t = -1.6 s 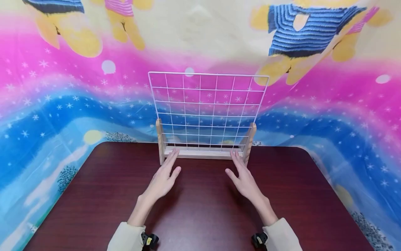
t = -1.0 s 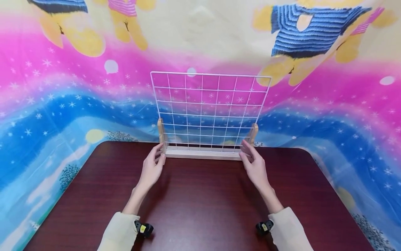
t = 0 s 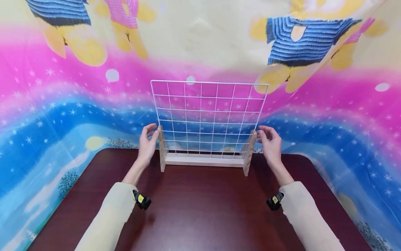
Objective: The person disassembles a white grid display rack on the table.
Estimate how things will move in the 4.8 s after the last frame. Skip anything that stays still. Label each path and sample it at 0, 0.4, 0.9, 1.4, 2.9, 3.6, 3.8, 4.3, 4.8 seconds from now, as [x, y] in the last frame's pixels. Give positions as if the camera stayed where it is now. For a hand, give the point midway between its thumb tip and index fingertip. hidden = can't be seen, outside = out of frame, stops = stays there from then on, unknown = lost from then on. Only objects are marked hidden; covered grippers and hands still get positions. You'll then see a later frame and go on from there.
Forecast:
white wire grid panel: [207, 123] [208, 123] [208, 122] [208, 122] [208, 117] [208, 117] [208, 116] [207, 112] [208, 107]
left hand: [158, 127] [161, 122] [161, 117] [162, 116] [161, 109] [160, 109] [160, 108] [158, 103] [157, 98]
right hand: [262, 129] [261, 124] [259, 121] [258, 122] [260, 114] [261, 112] [261, 111] [262, 105] [265, 99]

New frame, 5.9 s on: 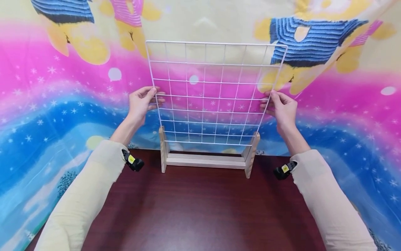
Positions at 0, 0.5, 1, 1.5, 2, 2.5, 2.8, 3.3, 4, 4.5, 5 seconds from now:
white wire grid panel: [212, 98] [213, 94] [213, 90] [213, 84] [213, 80] [213, 76] [213, 79] [211, 85] [212, 94] [210, 105] [208, 118]
left hand: [159, 87] [159, 82] [158, 77] [157, 72] [155, 68] [155, 63] [154, 66] [152, 72] [150, 82] [150, 91] [149, 103]
right hand: [272, 91] [274, 86] [276, 82] [276, 77] [277, 73] [281, 69] [278, 72] [276, 78] [275, 87] [274, 98] [270, 109]

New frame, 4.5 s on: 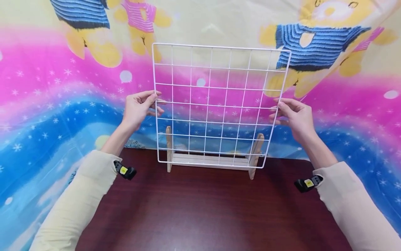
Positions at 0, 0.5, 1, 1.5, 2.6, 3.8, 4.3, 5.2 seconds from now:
white wire grid panel: [217, 107] [215, 119] [213, 130] [214, 143] [214, 164] [213, 183] [214, 191] [213, 203]
left hand: [160, 93] [159, 104] [160, 116] [161, 128] [166, 146] [166, 165] [167, 171] [167, 186]
right hand: [279, 100] [275, 111] [272, 123] [272, 136] [268, 155] [266, 173] [266, 180] [264, 192]

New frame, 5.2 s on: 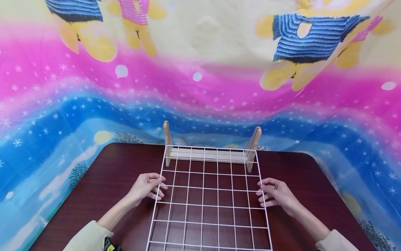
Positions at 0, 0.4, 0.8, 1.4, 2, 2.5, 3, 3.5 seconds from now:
white wire grid panel: [211, 197] [210, 202] [209, 206] [209, 212] stops
left hand: [165, 181] [165, 185] [165, 190] [165, 197] [162, 199] stops
right hand: [261, 186] [260, 191] [259, 196] [258, 203] [257, 205] stops

